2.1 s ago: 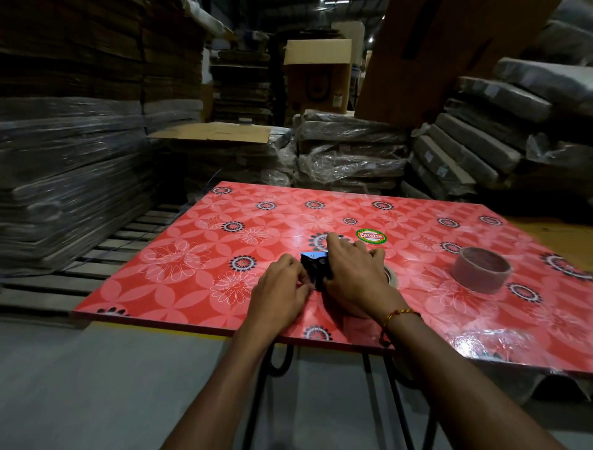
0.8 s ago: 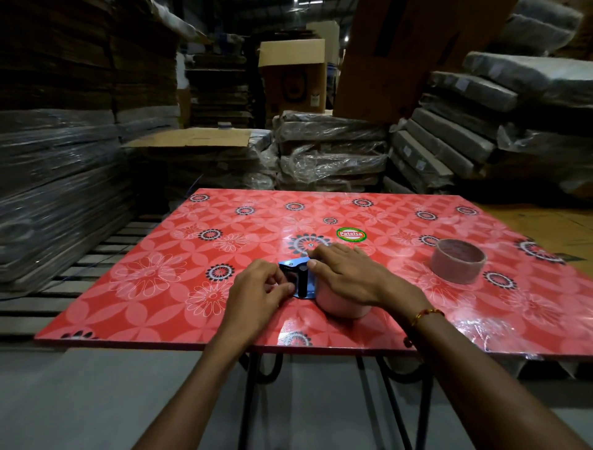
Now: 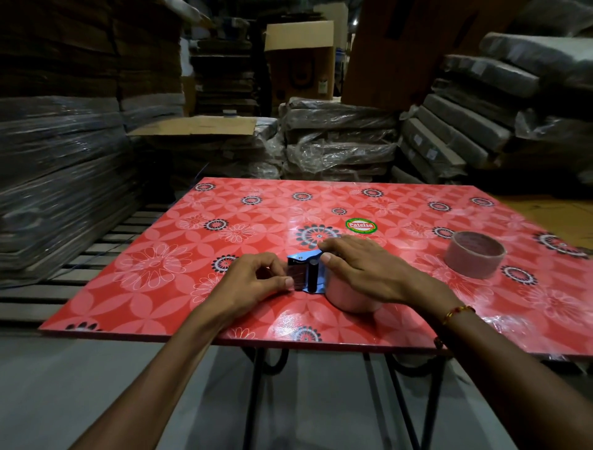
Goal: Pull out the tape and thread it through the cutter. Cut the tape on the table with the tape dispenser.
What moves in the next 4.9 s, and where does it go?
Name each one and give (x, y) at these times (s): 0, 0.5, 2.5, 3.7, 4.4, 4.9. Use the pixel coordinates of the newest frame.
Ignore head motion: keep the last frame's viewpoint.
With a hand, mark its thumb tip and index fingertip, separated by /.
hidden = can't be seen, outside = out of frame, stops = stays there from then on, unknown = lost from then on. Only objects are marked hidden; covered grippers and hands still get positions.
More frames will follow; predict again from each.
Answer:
blue tape dispenser with clear tape roll: (328, 280) (329, 279) (403, 169) (505, 213) (532, 348) (545, 359)
left hand: (293, 284)/(283, 284) (281, 284)/(272, 283) (350, 119)/(353, 126) (453, 191)/(443, 178) (475, 309)/(489, 296) (469, 315)/(485, 314)
right hand: (324, 255)/(319, 252) (328, 255)/(320, 254) (392, 202)/(366, 174) (506, 209)/(495, 200) (517, 347)/(554, 349) (551, 374)/(573, 361)

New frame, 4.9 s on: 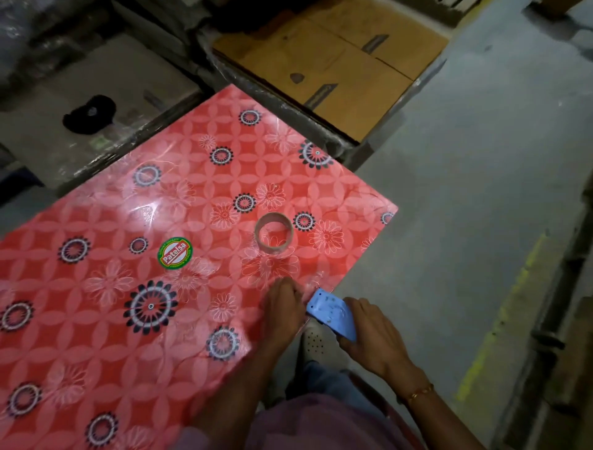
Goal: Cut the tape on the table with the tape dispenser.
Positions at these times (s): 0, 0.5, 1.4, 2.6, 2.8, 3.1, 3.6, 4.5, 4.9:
blue tape dispenser with clear tape roll: (334, 315) (334, 315) (332, 317) (347, 330) (344, 328) (344, 326) (344, 338) (342, 305) (278, 288)
left hand: (293, 298)/(301, 299) (297, 292)/(300, 293) (308, 281)/(267, 258) (298, 292)/(270, 258) (303, 294)/(269, 258) (333, 316)/(290, 270) (326, 328)/(290, 273) (297, 337)/(294, 329) (270, 353)/(268, 345)
right hand: (338, 337)/(343, 305) (338, 334)/(342, 302) (339, 341)/(342, 302) (347, 360)/(349, 319) (343, 357)/(349, 318) (339, 350)/(351, 315) (343, 353)/(355, 331) (333, 308)/(328, 287) (272, 286)/(273, 275)

